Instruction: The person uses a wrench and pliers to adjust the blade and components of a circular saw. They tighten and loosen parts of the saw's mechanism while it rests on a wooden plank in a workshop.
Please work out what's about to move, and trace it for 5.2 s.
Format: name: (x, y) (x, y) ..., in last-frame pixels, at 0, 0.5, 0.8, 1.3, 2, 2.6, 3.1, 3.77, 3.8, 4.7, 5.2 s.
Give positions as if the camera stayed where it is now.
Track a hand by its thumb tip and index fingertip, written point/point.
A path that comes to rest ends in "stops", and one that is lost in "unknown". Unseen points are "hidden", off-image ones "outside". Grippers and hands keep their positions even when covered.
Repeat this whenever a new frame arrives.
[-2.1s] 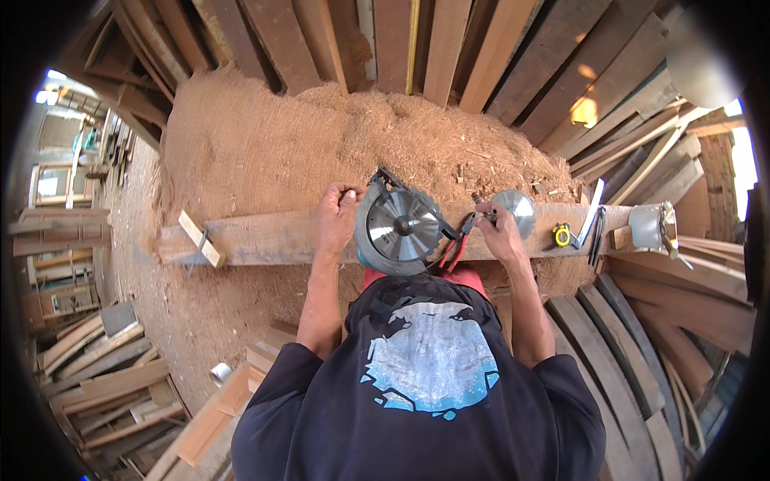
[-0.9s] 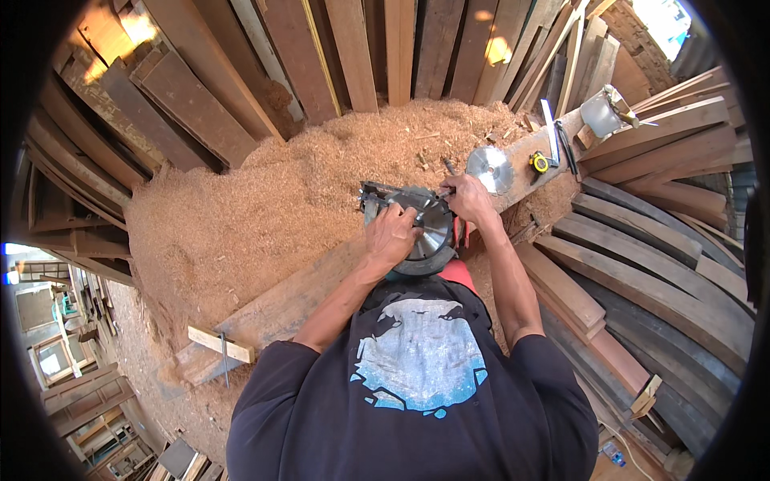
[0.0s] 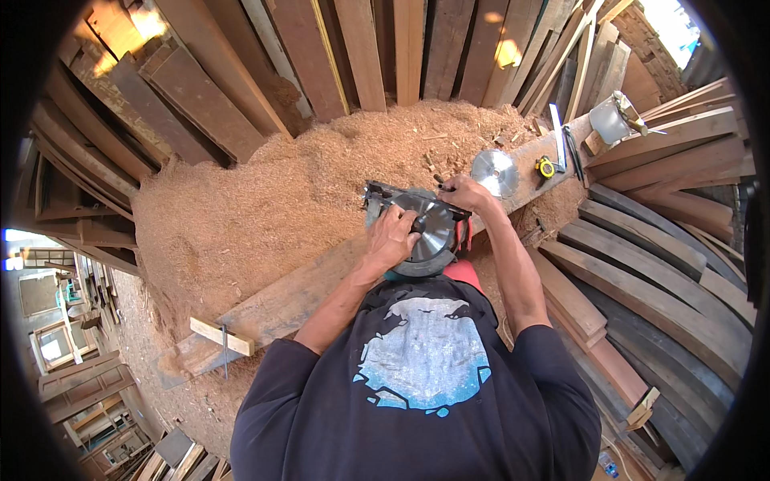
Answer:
dark T-handle socket wrench: (444, 185) (478, 191) (484, 222) (494, 214) (467, 189) (435, 174) stops
left hand: (416, 238)/(415, 215) (370, 226)/(358, 215) (387, 188)/(391, 182) (355, 226)/(350, 220) (390, 191)/(394, 188) (392, 191)/(390, 185) (403, 192)/(401, 186) (399, 191)/(396, 189) (398, 191)/(396, 189) (402, 194)/(402, 194) (405, 194)/(406, 190)
right hand: (438, 199)/(445, 198) (474, 197)/(477, 184) (475, 212)/(473, 200) (478, 218)/(478, 214) (461, 195)/(463, 190) (431, 192)/(437, 187) stops

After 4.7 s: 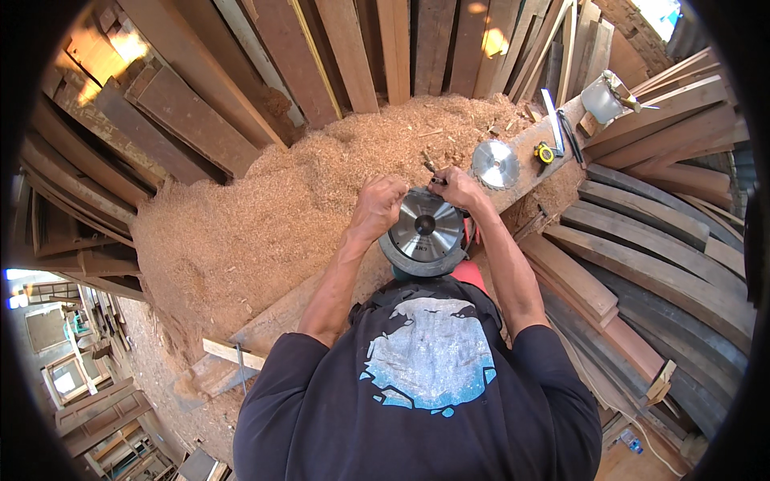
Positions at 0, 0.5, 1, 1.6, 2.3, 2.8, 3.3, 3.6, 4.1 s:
dark T-handle socket wrench: (434, 174) (435, 175) (467, 179) (451, 219) (448, 223) (456, 218) (449, 224) (447, 225) (454, 227)
left hand: (403, 195)/(403, 194) (405, 194)/(406, 191) (404, 201)/(405, 196) (416, 201)/(415, 196) (418, 201)/(417, 198) (415, 202)/(416, 198) (421, 200)/(423, 198) (423, 196)/(437, 186) (427, 201)/(434, 198)
right hand: (428, 188)/(437, 185) (429, 190)/(437, 188) (473, 184)/(471, 177) (462, 231)/(457, 226) (465, 228)/(458, 225) (453, 240)/(448, 233) (453, 229)/(453, 221) (455, 234)/(451, 224) (450, 231)/(462, 224)

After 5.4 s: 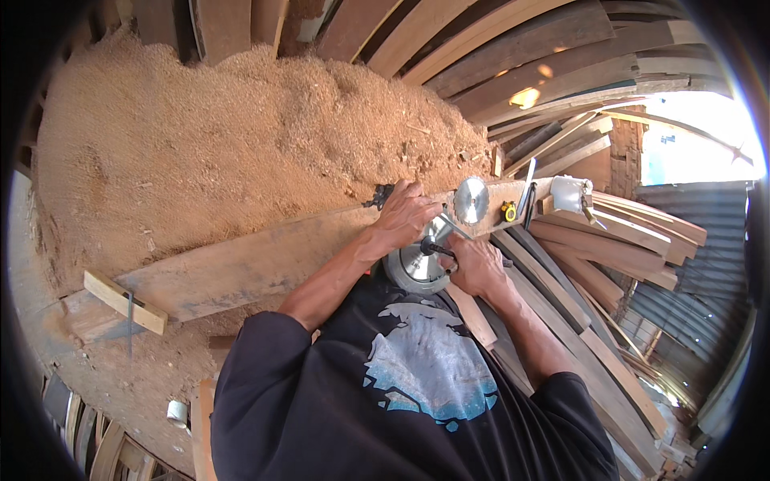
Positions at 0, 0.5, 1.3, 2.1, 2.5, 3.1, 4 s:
dark T-handle socket wrench: (446, 251) (462, 256) (446, 255) (463, 256) (466, 254) (466, 246) (461, 264)
left hand: (427, 218)/(433, 214) (420, 216)/(422, 214) (419, 214)/(422, 213) (425, 210)/(427, 212) (424, 212)/(427, 214) (420, 210)/(427, 212) (367, 195)/(359, 181)
right hand: (452, 250)/(458, 239) (443, 290)/(448, 282) (455, 263)/(450, 239) (456, 276)/(449, 294) (449, 248)/(449, 245) (444, 254)/(443, 248) (459, 278)/(466, 252)

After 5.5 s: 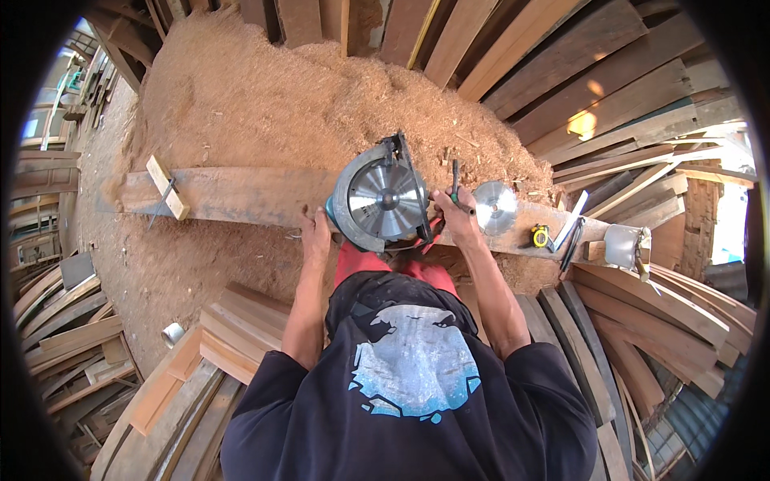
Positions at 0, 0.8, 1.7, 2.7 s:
left hand: (327, 209)/(305, 203) (356, 207)/(330, 193) (356, 203)/(336, 193) (354, 203)/(337, 195)

